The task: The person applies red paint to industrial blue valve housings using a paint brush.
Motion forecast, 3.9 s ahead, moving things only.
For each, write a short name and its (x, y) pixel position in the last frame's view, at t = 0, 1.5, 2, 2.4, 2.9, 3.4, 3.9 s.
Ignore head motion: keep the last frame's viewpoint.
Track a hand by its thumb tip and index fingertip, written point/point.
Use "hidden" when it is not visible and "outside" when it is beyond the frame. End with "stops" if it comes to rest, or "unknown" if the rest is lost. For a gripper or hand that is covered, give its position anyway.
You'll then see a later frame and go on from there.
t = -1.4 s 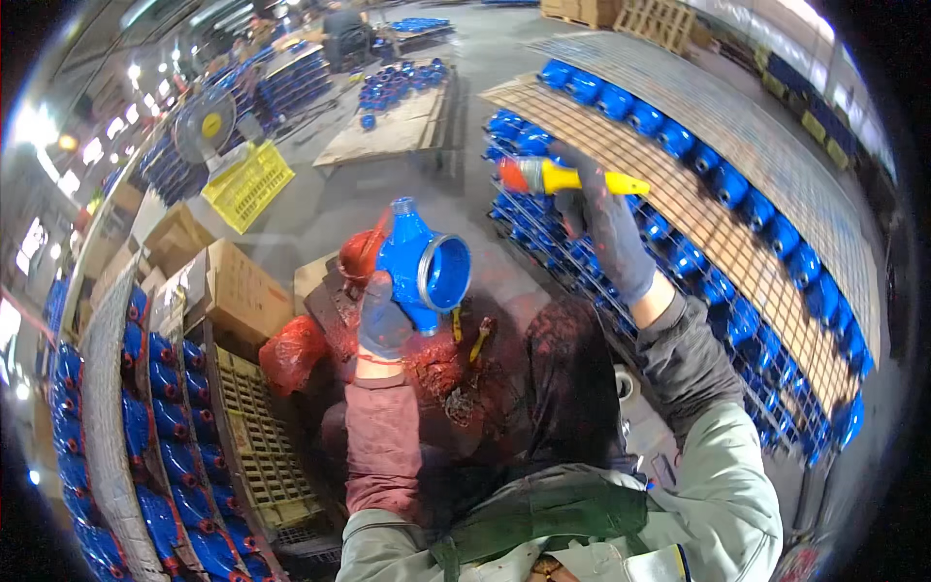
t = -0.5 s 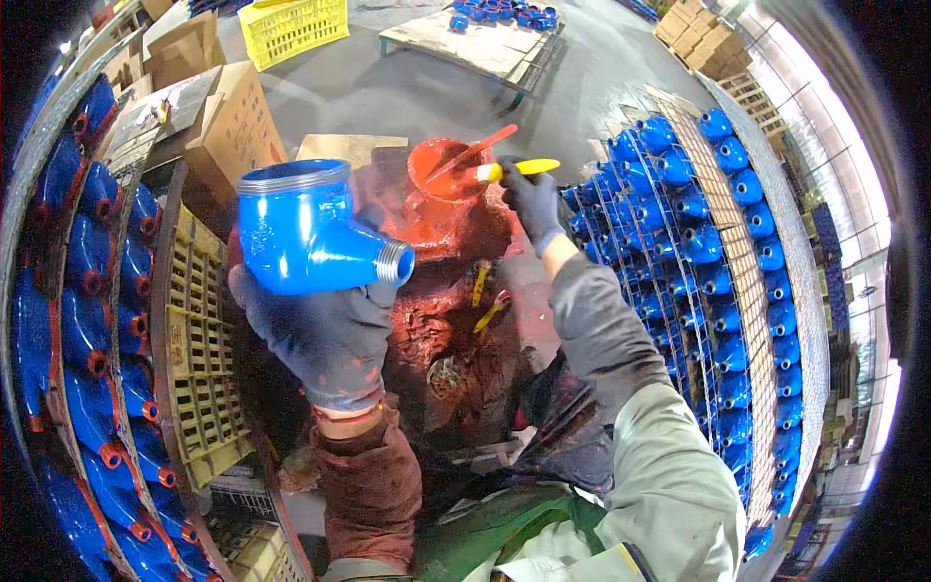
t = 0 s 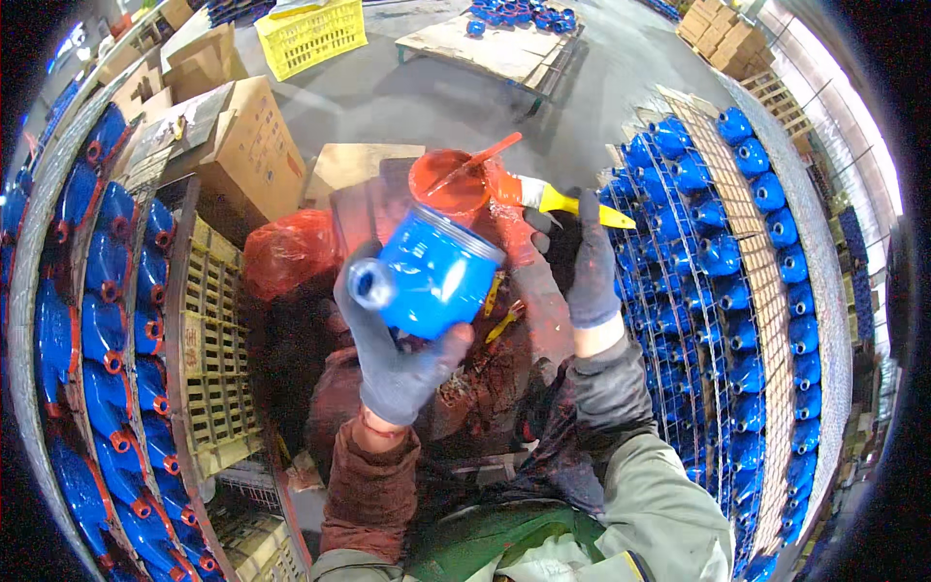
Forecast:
yellow-handled paint brush: (556, 201) (647, 287) (622, 252) (598, 235) stops
blue valve housing: (431, 274) (498, 293) (485, 289) (521, 327) (541, 360) (510, 288) (513, 299)
left hand: (475, 337)/(357, 253) (433, 286)/(510, 283) (414, 269)/(538, 272) (487, 292)/(582, 325) (482, 301)/(564, 323) (530, 318)/(491, 248) (488, 271)/(508, 270)
right hand: (591, 194)/(561, 182) (672, 302)/(652, 277) (645, 246)/(620, 235) (620, 226)/(594, 211) (619, 214)/(590, 211) (580, 231)/(578, 223) (623, 220)/(596, 214)

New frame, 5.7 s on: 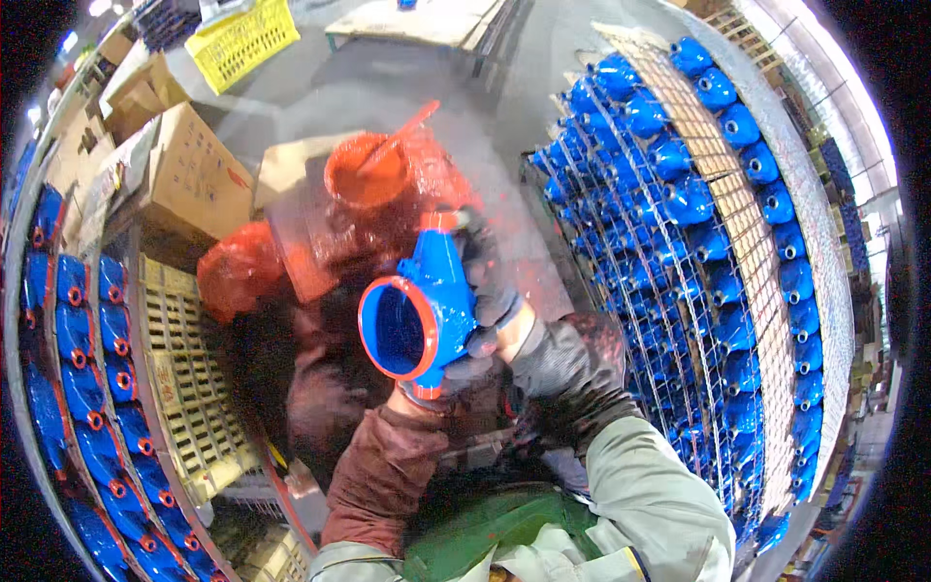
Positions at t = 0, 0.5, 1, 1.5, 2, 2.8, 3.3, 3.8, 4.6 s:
yellow-handled paint brush: (463, 220) (529, 263) (589, 418) (558, 384) (498, 381) (529, 367) (716, 330) (796, 274) (845, 327)
blue valve housing: (422, 310) (390, 301) (446, 462) (364, 532) hidden hidden hidden hidden hidden
blue valve housing: (796, 279) (796, 279) (796, 279) (796, 279) (796, 279) (796, 279) (796, 279) (796, 279) (749, 364)
left hand: (419, 318)/(487, 301) (309, 292)/(413, 266) (449, 480)/(457, 500) (413, 563)/(294, 507) unknown
right hand: (509, 229)/(448, 230) (560, 256)/(534, 244) (616, 419)/(596, 386) (574, 380)/(553, 367) (512, 371)/(488, 367) (530, 367)/(525, 356) (691, 356)/(722, 309) (782, 297)/(796, 273) (808, 353)/(830, 327)

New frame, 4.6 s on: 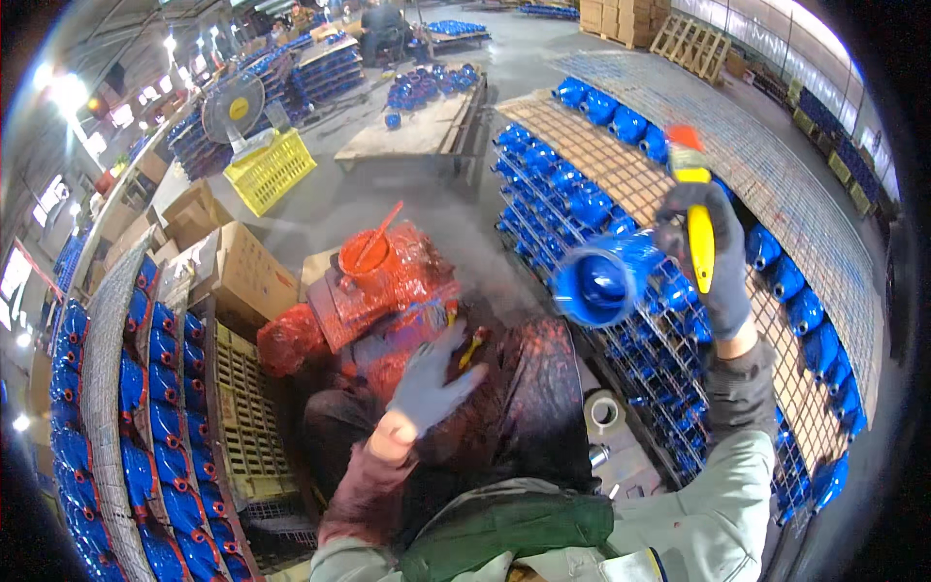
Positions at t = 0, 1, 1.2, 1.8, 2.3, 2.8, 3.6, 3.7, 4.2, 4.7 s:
yellow-handled paint brush: (694, 196) (398, 245) (401, 241) (409, 235) (412, 254) (408, 258) (419, 252) (421, 247) (421, 254) (433, 236)
blue valve housing: (611, 276) (248, 303) (245, 303) (302, 288) (360, 285) (353, 277) (341, 288) (347, 291) (393, 325) (379, 295)
left hand: (478, 371)/(465, 332) (230, 336)/(241, 297) (229, 342)/(242, 299) (338, 320)/(297, 298) (398, 331)/(344, 289) (396, 323)/(334, 283) (311, 305)/(373, 288) (315, 308)/(377, 290) (371, 324)/(423, 324) (345, 302)/(397, 295)
right hand: (667, 240)/(673, 207) (398, 245)/(397, 241) (400, 236)/(402, 235) (417, 225)/(414, 221) (418, 248)/(422, 247) (412, 249)/(422, 247) (428, 238)/(423, 243) (433, 234)/(420, 241) (433, 236)/(416, 240) (423, 249)/(428, 231)

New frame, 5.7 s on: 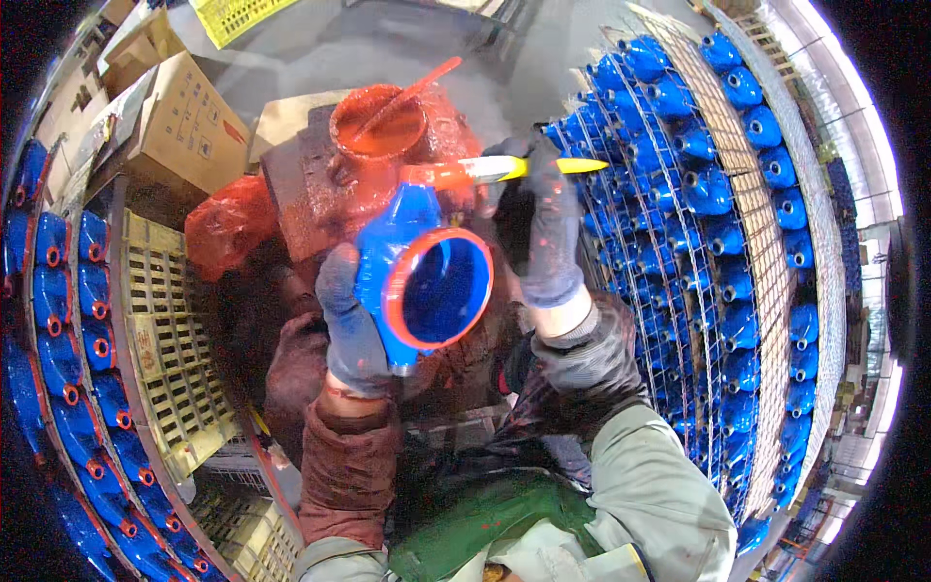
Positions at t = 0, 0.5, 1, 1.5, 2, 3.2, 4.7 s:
yellow-handled paint brush: (506, 169) (539, 150) (519, 185) (536, 173) (437, 187) (570, 207) (532, 310)
blue valve housing: (419, 276) (427, 280) (448, 260) (437, 297) (389, 275) (440, 272) (375, 223)
left hand: (338, 247)/(417, 216) (346, 238)/(437, 227) (463, 284)/(421, 226) (366, 258)/(440, 236) (409, 237)/(468, 222) (453, 271)/(407, 231) (322, 229)/(383, 196)
right hand: (545, 157)/(508, 152) (578, 143)/(534, 138) (498, 173)/(504, 169) (562, 158)/(522, 164) (473, 169)/(431, 193) (557, 190)/(556, 177) (545, 305)/(524, 295)

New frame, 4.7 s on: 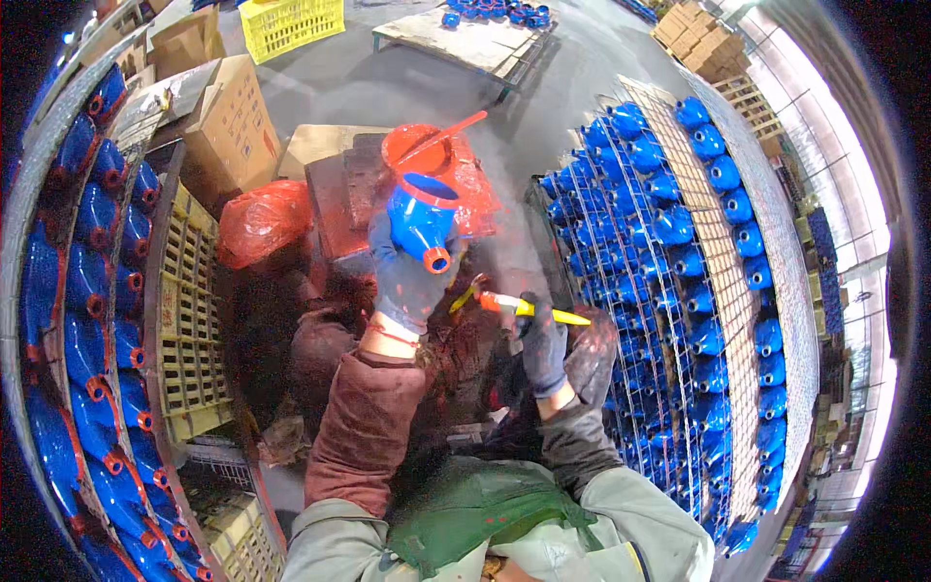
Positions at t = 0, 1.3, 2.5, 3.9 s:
yellow-handled paint brush: (529, 308) (551, 319) (665, 292) (791, 330)
blue valve housing: (422, 218) (372, 401) hidden hidden
blue valve housing: (768, 338) (768, 338) (768, 338) (729, 341)
left hand: (384, 213)/(428, 200) (365, 463)/(326, 348) (149, 155)/(174, 121) (551, 370)/(539, 327)
right hand: (541, 303)/(523, 298) (569, 317)/(558, 305) (642, 308)/(649, 277) (758, 340)/(779, 326)

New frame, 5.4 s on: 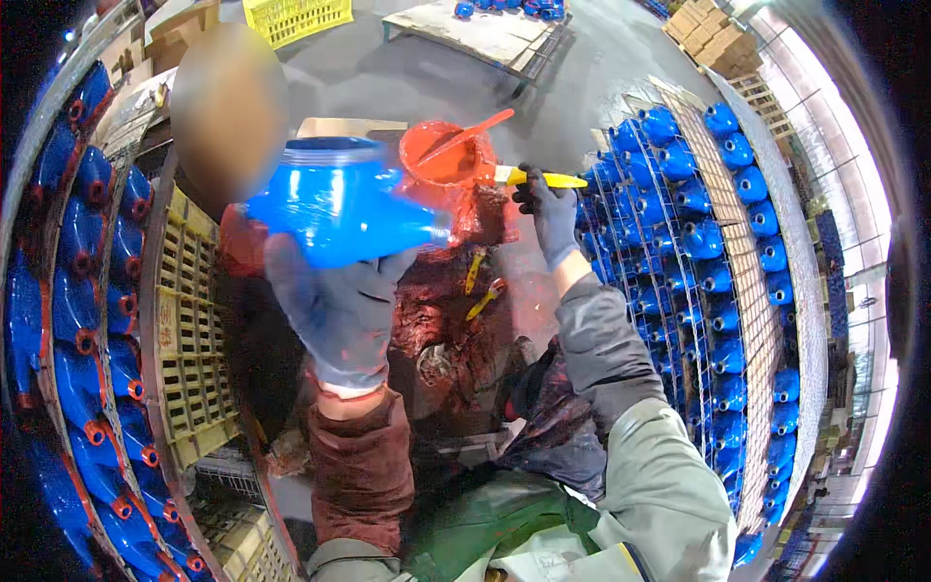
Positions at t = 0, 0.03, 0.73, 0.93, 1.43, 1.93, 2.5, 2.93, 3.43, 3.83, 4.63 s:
yellow-handled paint brush: (521, 176) (523, 178) (655, 254) (653, 256) (641, 256) (616, 240) (578, 221) (581, 224) (580, 211) (582, 221) (573, 192)
blue valve housing: (337, 204) (344, 205) (525, 252) (527, 255) (514, 239) (501, 252) (549, 302) (553, 339) (502, 256) (504, 258) (520, 242)
left hand: (262, 247)/(320, 186) (274, 248)/(332, 191) (523, 320)/(493, 236) (521, 324)/(480, 236) (506, 293)/(434, 227) (396, 241)/(503, 240) (463, 275)/(559, 317) (501, 293)/(568, 330) (506, 290)/(461, 217) (515, 287)/(469, 224) (454, 237)/(510, 226)
right hand: (533, 171)/(522, 167) (535, 174)/(523, 169) (703, 274)/(669, 248) (683, 266)/(641, 247) (673, 273)/(649, 246) (651, 239)/(623, 239) (595, 208)/(578, 193) (609, 208)/(584, 191) (584, 200)/(572, 196) (575, 210)/(571, 202) (595, 188)/(567, 185)

